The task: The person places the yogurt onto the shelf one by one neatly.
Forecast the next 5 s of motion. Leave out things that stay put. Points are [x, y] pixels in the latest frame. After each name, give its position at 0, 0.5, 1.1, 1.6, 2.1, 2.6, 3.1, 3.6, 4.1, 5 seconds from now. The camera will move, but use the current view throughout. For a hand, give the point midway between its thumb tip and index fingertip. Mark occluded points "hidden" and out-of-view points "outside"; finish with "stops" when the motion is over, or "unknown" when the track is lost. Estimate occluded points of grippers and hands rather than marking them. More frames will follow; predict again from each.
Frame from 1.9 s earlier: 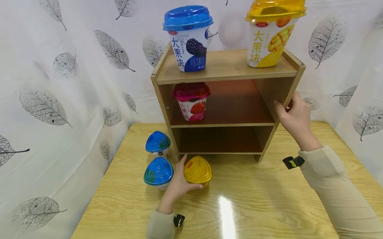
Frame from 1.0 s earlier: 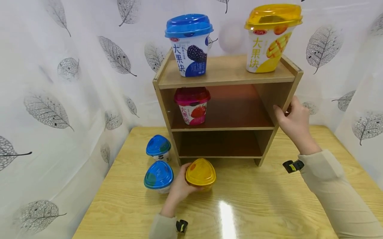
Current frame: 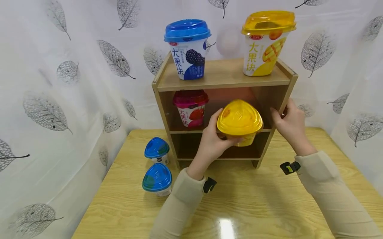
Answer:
yogurt cup with yellow lid: [241, 122] [248, 109] [252, 105] stops
left hand: [233, 123] [242, 108] [248, 102] [231, 122] [203, 157] [162, 172] [161, 174] [164, 173] [162, 177] [160, 185]

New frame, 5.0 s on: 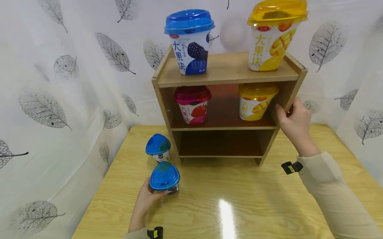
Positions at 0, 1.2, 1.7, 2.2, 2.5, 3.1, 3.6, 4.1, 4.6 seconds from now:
yogurt cup with blue lid: [165, 178] [170, 175] [181, 169] [191, 158] [193, 150] [196, 145] [196, 145] [194, 143] [194, 142]
left hand: [162, 182] [167, 179] [178, 172] [188, 162] [190, 154] [192, 148] stops

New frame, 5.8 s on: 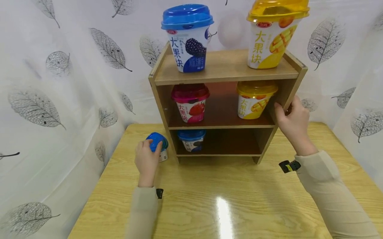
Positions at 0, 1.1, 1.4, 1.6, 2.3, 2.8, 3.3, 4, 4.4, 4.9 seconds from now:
yogurt cup with blue lid: [157, 146] [157, 152] [157, 157] [156, 158] [157, 163] [156, 166] [156, 166] [155, 167] [156, 167] [166, 171]
left hand: [157, 143] [163, 144] [164, 148] [159, 144] [161, 154] [156, 156] [154, 161] [153, 170] [155, 169] [165, 172]

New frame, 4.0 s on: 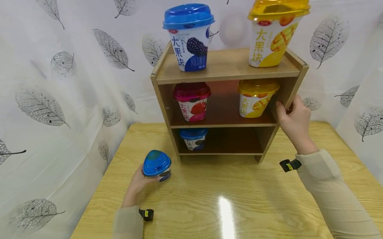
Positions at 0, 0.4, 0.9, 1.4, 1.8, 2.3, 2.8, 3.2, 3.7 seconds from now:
yogurt cup with blue lid: [157, 165] [158, 166] [168, 169] [194, 171] [216, 163] [231, 149] [235, 142] [239, 140] [247, 138]
left hand: [155, 168] [158, 167] [167, 171] [193, 172] [215, 165] [227, 152] [230, 142] [233, 138] [242, 135]

